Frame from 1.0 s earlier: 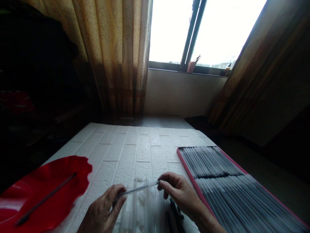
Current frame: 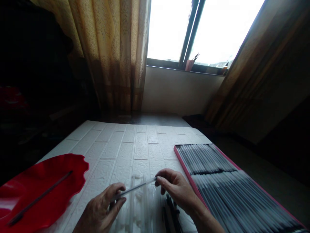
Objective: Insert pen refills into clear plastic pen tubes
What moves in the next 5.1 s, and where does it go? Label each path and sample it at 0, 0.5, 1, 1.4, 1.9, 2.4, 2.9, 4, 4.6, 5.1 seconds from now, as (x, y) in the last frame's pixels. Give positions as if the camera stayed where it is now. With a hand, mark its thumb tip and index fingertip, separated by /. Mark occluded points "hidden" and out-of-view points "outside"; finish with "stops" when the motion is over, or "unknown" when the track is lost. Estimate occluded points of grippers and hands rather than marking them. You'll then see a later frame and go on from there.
small black pen tip cap: (156, 178) (157, 178) (156, 180) (156, 180) (155, 180) (155, 181) (156, 180) (174, 179) hidden hidden
thin pen refill: (136, 188) (136, 187) (136, 187) (136, 187) (136, 188) (136, 189) (136, 188) (138, 190) (139, 190) (144, 185)
left hand: (125, 199)/(125, 188) (124, 199)/(125, 188) (123, 196)/(126, 191) (123, 197)/(124, 191) (124, 197)/(125, 191) (123, 197)/(126, 199) (124, 197)/(124, 193) (123, 196)/(126, 197) stops
right hand: (155, 178)/(155, 181) (154, 177)/(156, 181) (154, 179)/(155, 182) (154, 179)/(155, 182) (154, 180)/(155, 182) (154, 180)/(154, 182) (156, 181)/(155, 182) (175, 180)/(170, 181) (157, 184)/(154, 190) (160, 172)/(159, 177)

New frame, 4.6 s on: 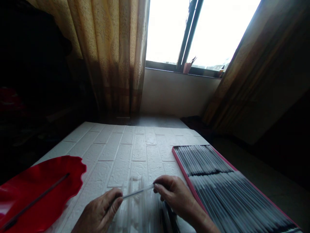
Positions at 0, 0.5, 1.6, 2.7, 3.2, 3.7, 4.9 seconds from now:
clear plastic pen tube: (135, 193) (135, 191) (134, 194) (113, 193) (133, 206) (158, 183) hidden
thin pen refill: (137, 192) (142, 187) (163, 177) hidden hidden hidden hidden
left hand: (121, 200)/(123, 203) (122, 200)/(124, 201) (123, 200)/(124, 203) (116, 190)/(121, 199) unknown
right hand: (155, 186)/(152, 192) (158, 173)/(157, 178) (161, 173)/(158, 176) (126, 227)/(129, 221) (133, 203)/(132, 206) (166, 174)/(168, 180) (154, 183)/(150, 187)

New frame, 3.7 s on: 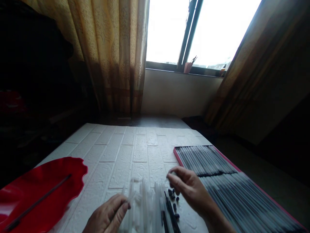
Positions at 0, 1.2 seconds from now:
left hand: (127, 202)/(128, 214) (120, 201)/(125, 188)
right hand: (168, 175)/(170, 182) (155, 185)/(152, 189)

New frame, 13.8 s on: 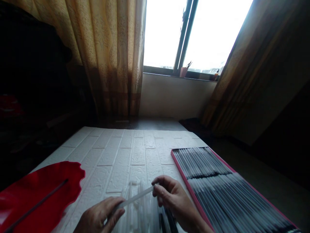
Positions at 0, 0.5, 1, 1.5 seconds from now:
clear plastic pen tube: (136, 197) (138, 197) (165, 171) hidden
right hand: (152, 185)/(150, 187) (154, 179)/(152, 186) (173, 172)/(169, 174) (153, 184)/(162, 195)

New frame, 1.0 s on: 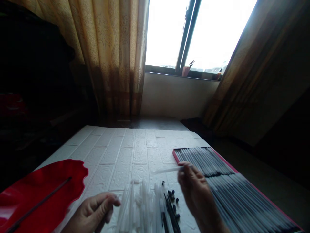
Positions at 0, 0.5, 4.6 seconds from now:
right hand: (176, 172)/(172, 173) (156, 184)/(164, 195) (153, 179)/(154, 184)

